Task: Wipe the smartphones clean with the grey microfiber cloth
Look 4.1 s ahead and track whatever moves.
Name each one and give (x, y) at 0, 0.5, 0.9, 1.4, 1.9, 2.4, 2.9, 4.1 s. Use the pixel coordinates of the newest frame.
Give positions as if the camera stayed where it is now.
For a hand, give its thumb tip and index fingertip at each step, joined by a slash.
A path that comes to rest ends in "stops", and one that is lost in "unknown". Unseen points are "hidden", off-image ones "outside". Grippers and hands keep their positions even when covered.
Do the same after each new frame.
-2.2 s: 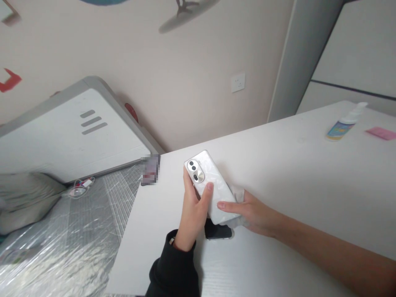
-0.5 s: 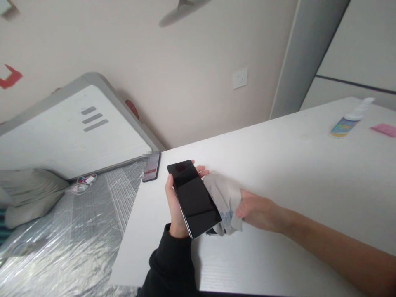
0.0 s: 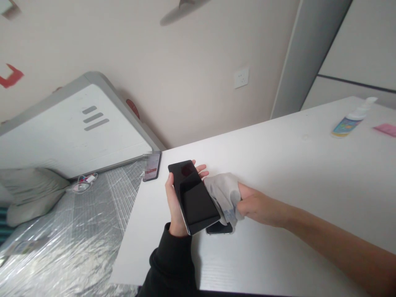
white smartphone: (194, 197) (200, 202) (207, 205) (204, 200) (202, 194) (217, 208) (190, 191) (214, 203)
grey microfiber cloth: (224, 198) (221, 214) (231, 211) (228, 214) (221, 210) (215, 200) (205, 213) (208, 217)
left hand: (173, 170)/(195, 163) (181, 172)/(198, 159) (187, 173)/(204, 160) (187, 173)/(209, 166) (187, 174)/(199, 159) (206, 175)/(223, 168) (174, 170)/(189, 158) (195, 175)/(227, 168)
right hand: (232, 217)/(211, 200) (215, 206)/(205, 210) (212, 215)/(207, 201) (211, 209)/(208, 202) (212, 203)/(204, 192) (218, 201)/(210, 171) (208, 228)/(200, 207) (209, 221)/(198, 190)

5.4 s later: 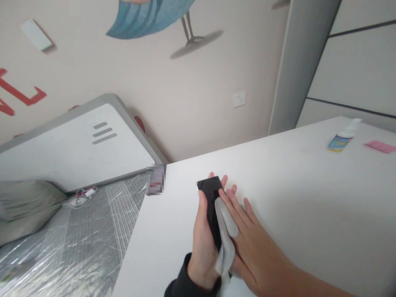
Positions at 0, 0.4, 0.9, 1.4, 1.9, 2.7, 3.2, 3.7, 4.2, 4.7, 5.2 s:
white smartphone: (215, 219) (223, 229) (241, 237) (224, 233) (237, 255) (238, 246) (247, 244) (260, 235) (246, 249) (245, 244) (232, 235)
grey microfiber cloth: (226, 235) (236, 251) (246, 224) (239, 256) (246, 249) (244, 239) (256, 223) (267, 208) (243, 209) (237, 230) (244, 254)
left hand: (205, 195)/(218, 180) (219, 203)/(219, 184) (232, 210)/(227, 188) (218, 210)/(219, 192) (227, 214)/(236, 194) (223, 213)/(238, 193) (227, 213)/(244, 198) (249, 210)/(226, 193) (232, 213)/(243, 194) (219, 211)/(236, 202) (212, 214)/(235, 201)
right hand: (224, 237)/(217, 199) (231, 244)/(223, 206) (232, 236)/(229, 206) (237, 243)/(226, 218) (244, 253)/(230, 217) (240, 247)/(226, 214) unknown

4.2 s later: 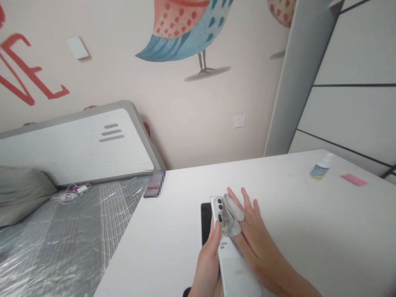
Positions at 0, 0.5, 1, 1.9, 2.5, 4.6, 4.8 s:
white smartphone: (231, 252) (231, 249) (221, 241) (216, 235) (226, 248) (223, 260) (227, 263)
grey microfiber cloth: (233, 216) (226, 237) (230, 258) (227, 269) (247, 277) (276, 225) (284, 229)
left hand: (222, 217)/(234, 204) (211, 216)/(227, 212) (205, 219)/(227, 210) (204, 219)/(223, 208) (204, 227)/(224, 214) (208, 225)/(230, 223) (212, 227)/(234, 225)
right hand: (234, 226)/(223, 199) (226, 247)/(211, 221) (228, 260)/(213, 227) (229, 268)/(214, 239) (244, 278)/(236, 246) (274, 217)/(266, 219) (271, 222)/(265, 218)

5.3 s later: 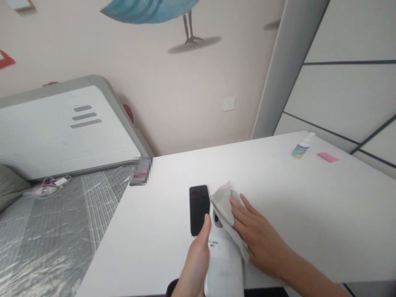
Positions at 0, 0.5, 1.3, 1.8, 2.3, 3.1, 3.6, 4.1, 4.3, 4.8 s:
white smartphone: (222, 251) (223, 251) (209, 238) (211, 242) (214, 249) (193, 231) (184, 247) (219, 256) (236, 241) (225, 202)
grey microfiber cloth: (229, 214) (233, 223) (217, 233) (218, 224) (218, 214) (216, 271) (262, 234) (298, 205) stops
clear phone case: (199, 210) (199, 210) (199, 210) (199, 210) (199, 210) (199, 210) (199, 210) (199, 210) (199, 210) (191, 213)
left hand: (211, 216)/(220, 211) (204, 213)/(227, 210) (200, 216)/(220, 213) unknown
right hand: (240, 241)/(212, 218) (230, 253)/(212, 222) (218, 256)/(199, 235) unknown

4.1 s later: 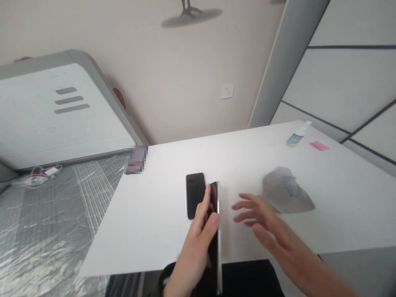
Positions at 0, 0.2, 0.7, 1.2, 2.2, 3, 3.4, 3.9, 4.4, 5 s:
white smartphone: (215, 235) (232, 222) (225, 188) (202, 193) (193, 177) stops
pink smartphone: (196, 195) (196, 195) (193, 198) (146, 230) (202, 219) (203, 178) (202, 191) (202, 193) (202, 197) (201, 198)
clear phone case: (196, 196) (196, 196) (193, 199) (147, 231) (203, 220) (203, 179) (202, 191) (202, 194) (203, 198) (201, 199)
left hand: (215, 211)/(210, 190) (229, 215)/(215, 187) (207, 224)/(208, 210) (152, 246)/(148, 216) (188, 236)/(192, 191) (188, 187)/(204, 167) (187, 190)/(208, 179) (184, 196)/(208, 184) (184, 197)/(208, 187) (180, 199)/(207, 187)
right hand: (254, 219)/(241, 199) (230, 211)/(221, 197) (219, 181)/(225, 169) (196, 186)/(203, 174) (211, 183)/(198, 190) (212, 168)/(206, 173) (218, 192)/(201, 184) (218, 193)/(200, 190) (227, 208)/(201, 196) (219, 209)/(197, 198)

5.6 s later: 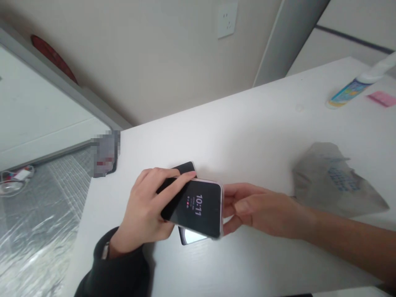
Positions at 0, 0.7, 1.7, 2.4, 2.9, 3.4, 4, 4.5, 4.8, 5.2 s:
pink smartphone: (191, 205) (197, 194) (198, 202) (195, 207) (90, 202) (145, 182) (151, 190) (156, 191) stops
clear phone case: (192, 207) (198, 196) (203, 203) (226, 200) (198, 185) (215, 189) (230, 191) (219, 186) (225, 191) (225, 191)
left hand: (172, 203)/(193, 177) (180, 198)/(195, 169) (186, 209)/(197, 172) (189, 221)/(199, 173) (133, 186)/(108, 160) (163, 181)/(151, 153) (127, 170)/(162, 152) (135, 165)/(172, 155) (139, 164)/(174, 155) (141, 165)/(173, 155)
right hand: (229, 219)/(201, 207) (216, 222)/(195, 193) (228, 232)/(196, 204) (232, 233)/(196, 207) (222, 195)/(210, 186) unknown

